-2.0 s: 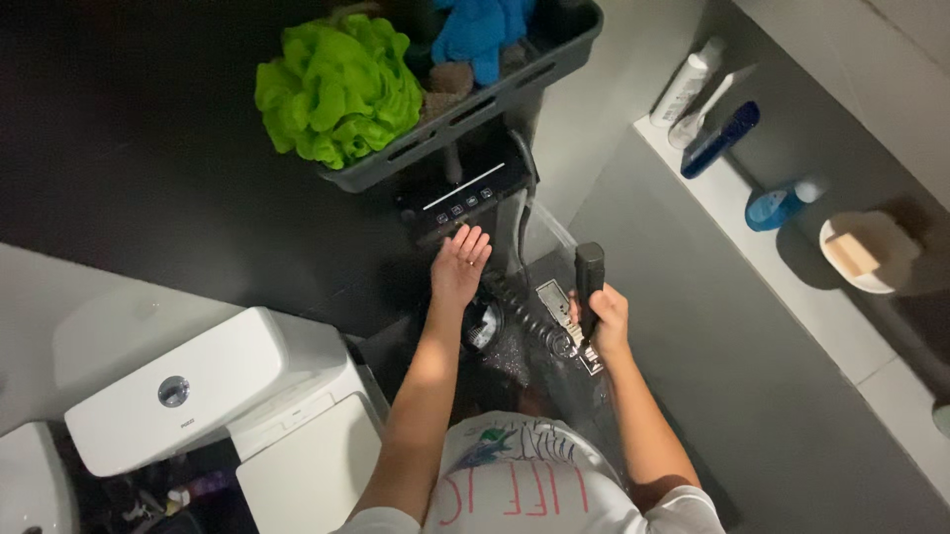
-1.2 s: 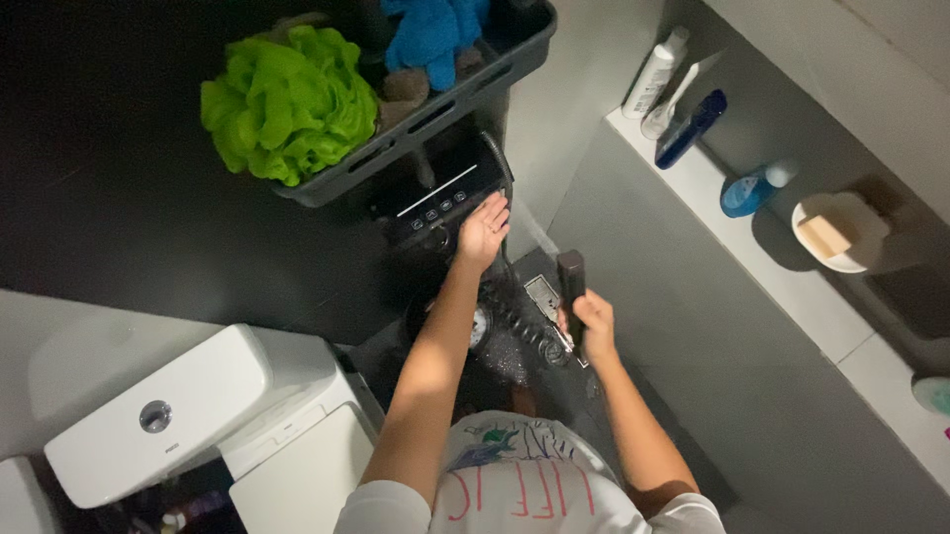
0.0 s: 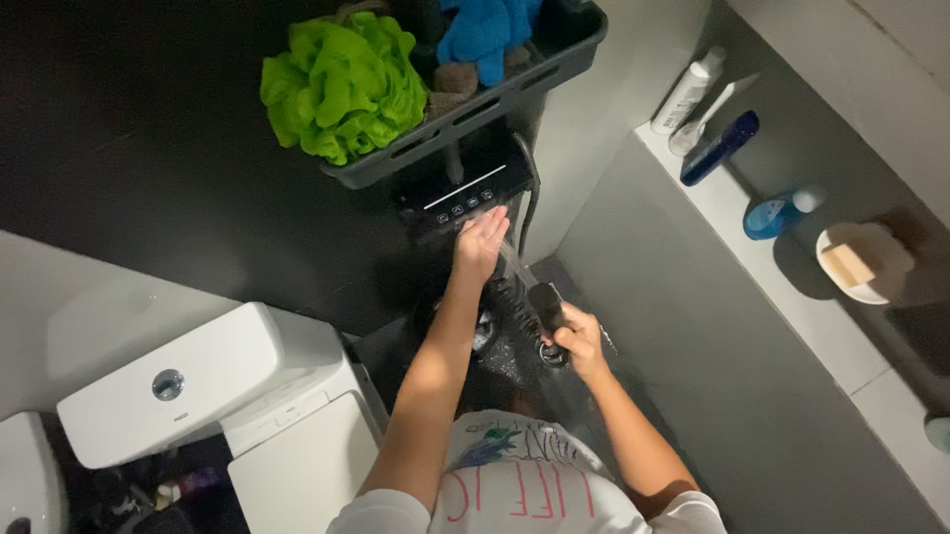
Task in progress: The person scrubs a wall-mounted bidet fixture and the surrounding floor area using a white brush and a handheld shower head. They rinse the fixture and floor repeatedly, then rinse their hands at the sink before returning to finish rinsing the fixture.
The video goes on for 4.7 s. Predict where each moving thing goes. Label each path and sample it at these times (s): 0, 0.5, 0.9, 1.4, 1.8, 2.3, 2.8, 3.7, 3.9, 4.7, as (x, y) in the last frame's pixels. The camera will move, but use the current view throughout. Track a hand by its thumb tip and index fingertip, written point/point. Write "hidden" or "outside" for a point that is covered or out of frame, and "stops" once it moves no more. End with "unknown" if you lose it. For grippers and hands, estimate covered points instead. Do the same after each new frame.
black bidet sprayer: (548, 310) (523, 322) (511, 298) (498, 297) (545, 294) (525, 310) (539, 304) (497, 291) (445, 262) (406, 215)
left hand: (491, 209)/(497, 196) (404, 223)/(437, 196) (398, 217)/(425, 201) (395, 194)/(418, 197) (395, 214)/(420, 196) (401, 217)/(445, 189) (410, 216)/(441, 188) (418, 232)/(416, 219) (440, 267)/(426, 246) (409, 194)/(391, 179)
right hand: (567, 327)/(547, 315) (532, 333)/(525, 329) (521, 324)/(506, 316) (504, 310)/(497, 309) (549, 310)/(535, 308) (539, 328)/(527, 324) (550, 318)/(535, 315) (496, 303)/(492, 293) (443, 289)/(449, 266) (477, 258)/(474, 249)

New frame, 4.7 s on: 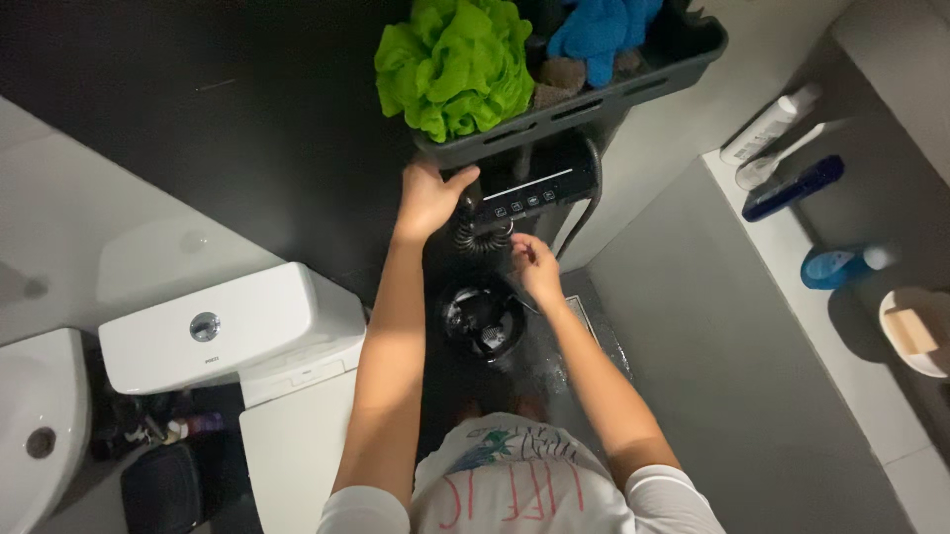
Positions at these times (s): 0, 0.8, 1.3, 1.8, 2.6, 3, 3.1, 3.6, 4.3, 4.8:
grey shower hose: (585, 215) (585, 215) (585, 215) (590, 209) (580, 221) (566, 209) (567, 207) (572, 217) (571, 210) (578, 223)
left hand: (473, 174)/(458, 156) (473, 181)/(452, 152) (444, 239)/(438, 230) (476, 283)/(477, 280) (512, 280)/(507, 273) (476, 237)/(478, 241) (474, 233)/(479, 242) (483, 238)/(484, 260) (487, 242)/(493, 251) (519, 254)/(521, 273)
right hand: (517, 250)/(515, 240) (518, 230)/(514, 223) (505, 222)/(506, 229) (587, 211)/(591, 203) (508, 265)/(506, 259) (498, 228)/(491, 225) (490, 232)/(485, 226) (531, 218)/(527, 224) (507, 222)/(498, 228) (615, 176)/(610, 188)

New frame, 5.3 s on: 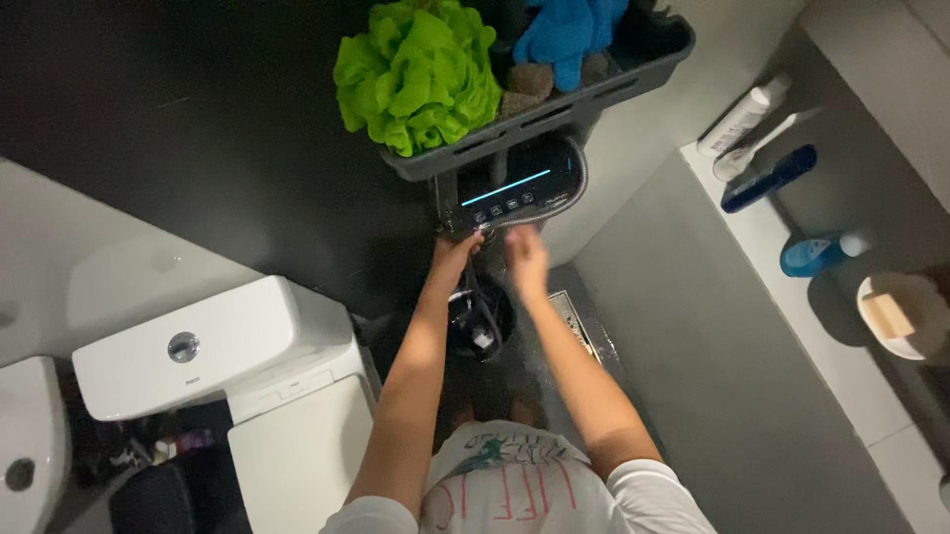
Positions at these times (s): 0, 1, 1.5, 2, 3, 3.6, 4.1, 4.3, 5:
grey shower hose: (542, 215) (574, 228) (567, 265) (572, 256) (560, 222) (516, 271) (540, 251) (544, 243) (561, 225)
left hand: (478, 230)/(481, 232) (471, 263)/(461, 255) (480, 251)/(481, 237) (485, 257)/(480, 244) (486, 257)/(480, 252) (484, 261)/(486, 244) (486, 284)/(474, 258) (483, 273)/(471, 252) (499, 270)/(497, 253)
right hand: (511, 234)/(515, 221) (518, 237)/(512, 233) (488, 249)/(485, 239) (543, 246)/(537, 237) (585, 229)/(580, 221) (474, 266)/(470, 257) (504, 246)/(496, 238) (523, 241)/(513, 236) (489, 266)/(492, 250)

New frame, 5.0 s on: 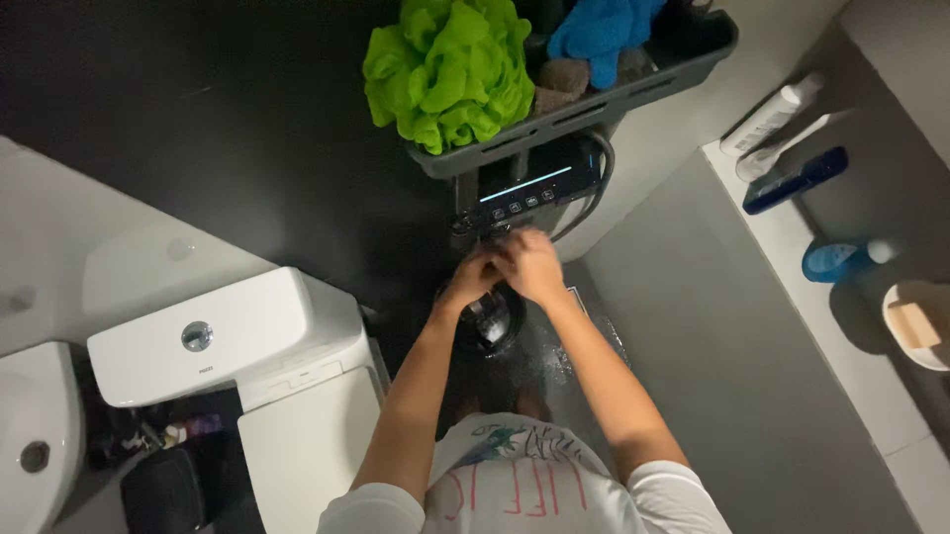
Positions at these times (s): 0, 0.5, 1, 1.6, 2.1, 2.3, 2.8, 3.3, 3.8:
square handheld shower head: hidden (478, 282) (467, 289) (497, 260) (508, 254) (499, 258) (506, 261) (485, 263) (421, 261)
left hand: (511, 263)/(509, 246) (489, 266)/(474, 245) (456, 271)/(461, 274) (496, 281)/(452, 249) (509, 263)/(495, 226) (490, 244)/(462, 215) (471, 235)/(469, 236) (451, 255)/(453, 247) (378, 270)/(380, 257)
right hand: (500, 259)/(505, 243) (503, 276)/(508, 264) (543, 318)/(534, 300) (522, 319)/(525, 301) (531, 311)/(531, 291) (530, 314)/(531, 289) (551, 297)/(551, 267) (525, 290)/(528, 260) (468, 269)/(470, 238)

